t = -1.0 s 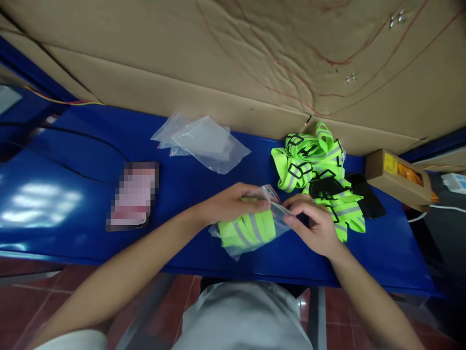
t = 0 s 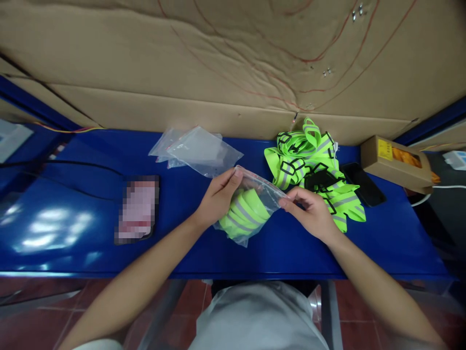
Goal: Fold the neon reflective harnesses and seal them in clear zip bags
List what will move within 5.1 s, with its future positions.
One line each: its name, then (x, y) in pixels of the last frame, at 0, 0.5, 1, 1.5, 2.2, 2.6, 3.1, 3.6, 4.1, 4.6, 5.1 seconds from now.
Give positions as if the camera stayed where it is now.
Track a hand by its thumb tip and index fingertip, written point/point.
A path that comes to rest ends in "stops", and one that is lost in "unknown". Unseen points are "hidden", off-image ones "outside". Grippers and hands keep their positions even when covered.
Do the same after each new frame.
clear zip bag with folded neon harness: (247, 209) (251, 215) (253, 220) (256, 223) (253, 224) (256, 227) (257, 234) (258, 236) (257, 245) stops
left hand: (246, 170)/(256, 179) (246, 172)/(261, 176) (251, 178)/(266, 182) (256, 183)/(268, 187) (254, 178)/(265, 187) (260, 186)/(269, 194) (267, 195)/(278, 202) (267, 197)/(263, 201) (276, 211)/(272, 210) (270, 203)/(268, 205) (269, 205)/(268, 207)
right hand: (279, 202)/(284, 207) (283, 203)/(286, 206) (281, 207)/(284, 209) (282, 209)/(285, 211) (279, 205)/(282, 207) (281, 208)/(283, 209) (278, 211)/(282, 215) (275, 210)/(278, 210) (272, 213)/(277, 217) (272, 211)/(272, 210) (271, 212)/(273, 214)

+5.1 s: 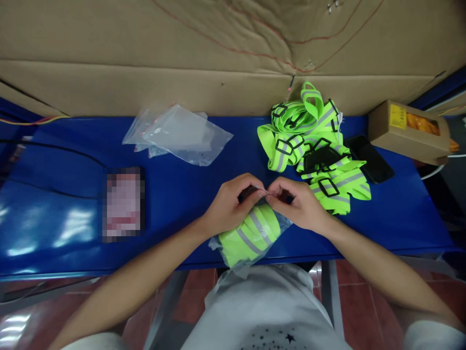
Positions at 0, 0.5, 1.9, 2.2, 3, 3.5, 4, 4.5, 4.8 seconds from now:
clear zip bag with folded neon harness: (250, 234) (247, 228) (246, 237) (245, 235) (246, 235) (248, 233) (244, 218) (244, 213) (244, 218)
left hand: (264, 192)/(264, 194) (253, 182)/(255, 185) (262, 195)/(262, 195) (259, 189)/(259, 191) (262, 195)/(263, 195) (255, 189)/(261, 193) (240, 173)/(250, 180) (238, 165)/(246, 174) (255, 183)/(254, 181)
right hand: (266, 199)/(269, 201) (268, 196)/(270, 196) (265, 197)/(266, 200) (264, 194)/(266, 195) (267, 196)/(270, 201) (268, 195)/(264, 197) (275, 193)/(276, 198) (275, 190)/(281, 197) (270, 193)/(271, 191)

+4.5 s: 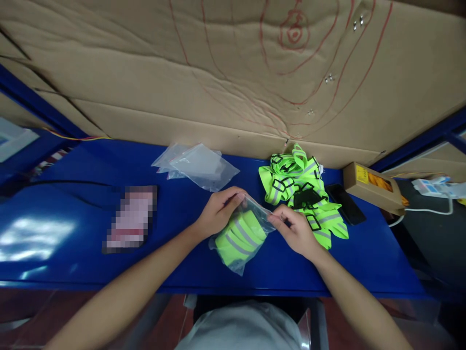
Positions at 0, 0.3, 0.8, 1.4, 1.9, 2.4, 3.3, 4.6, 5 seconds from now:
clear zip bag with folded neon harness: (242, 235) (241, 240) (238, 255) (239, 240) (245, 221) (262, 200) (128, 157) (137, 159) (137, 159)
empty clear zip bag: (205, 167) (205, 167) (205, 167) (205, 167) (205, 167) (204, 166) (237, 179) (219, 178) (219, 186)
left hand: (244, 195)/(248, 202) (254, 210)/(253, 209) (258, 215)/(258, 217) (245, 194)/(254, 203) (228, 179)/(240, 190) (228, 186)/(225, 167) (248, 216)/(255, 200) (228, 197)/(238, 188) (244, 205)/(246, 201)
right hand: (269, 218)/(273, 226) (265, 220)/(266, 219) (262, 223)/(263, 223) (266, 219)/(281, 228) (250, 245)/(250, 227) (271, 205)/(271, 196) (137, 166)/(132, 166) (337, 203)/(332, 207) (309, 249)/(316, 227)

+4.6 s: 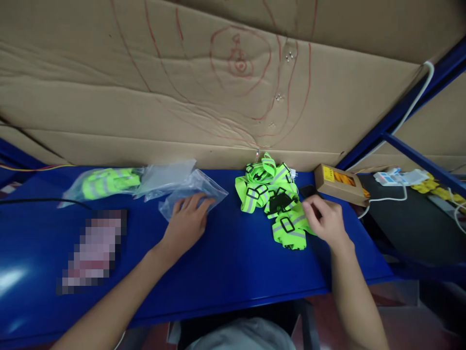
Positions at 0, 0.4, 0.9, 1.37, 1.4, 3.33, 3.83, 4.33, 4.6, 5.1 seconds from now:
empty clear zip bag: (194, 194) (194, 202) (178, 215) stops
neon reflective harness with black buckle: (293, 227) (294, 226) (246, 252) (245, 249) (245, 249) (212, 229) (220, 223) (243, 233) (238, 233) (224, 231)
left hand: (204, 212)/(214, 202) (219, 218)/(223, 214) (235, 280)/(247, 228) (227, 265)/(245, 229) (227, 265)/(245, 229) (199, 198)/(201, 190) (195, 193)/(196, 189) unknown
right hand: (303, 204)/(301, 209) (286, 253)/(290, 229) (246, 297)/(234, 277) (272, 263)/(272, 235) (274, 262)/(272, 236) (277, 272)/(270, 262) (294, 274)/(289, 249) (299, 280)/(294, 252) (292, 287)/(280, 266) (267, 304)/(251, 269)

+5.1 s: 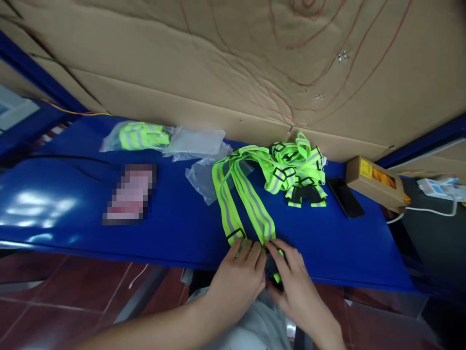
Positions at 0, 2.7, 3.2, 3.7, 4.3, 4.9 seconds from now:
neon reflective harness with black buckle: (244, 204) hidden (261, 219) (266, 217) (273, 224) (263, 225)

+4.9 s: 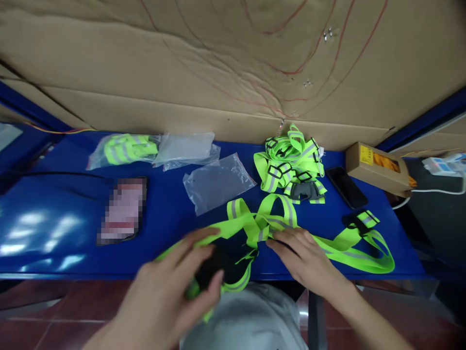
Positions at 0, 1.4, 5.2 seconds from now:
neon reflective harness with black buckle: (262, 228) (287, 232) (257, 257)
left hand: (218, 269)/(217, 257) (230, 283)/(234, 272) (192, 219)/(194, 204)
right hand: (282, 253)/(267, 246) (293, 251)/(291, 261) (371, 205)/(359, 199)

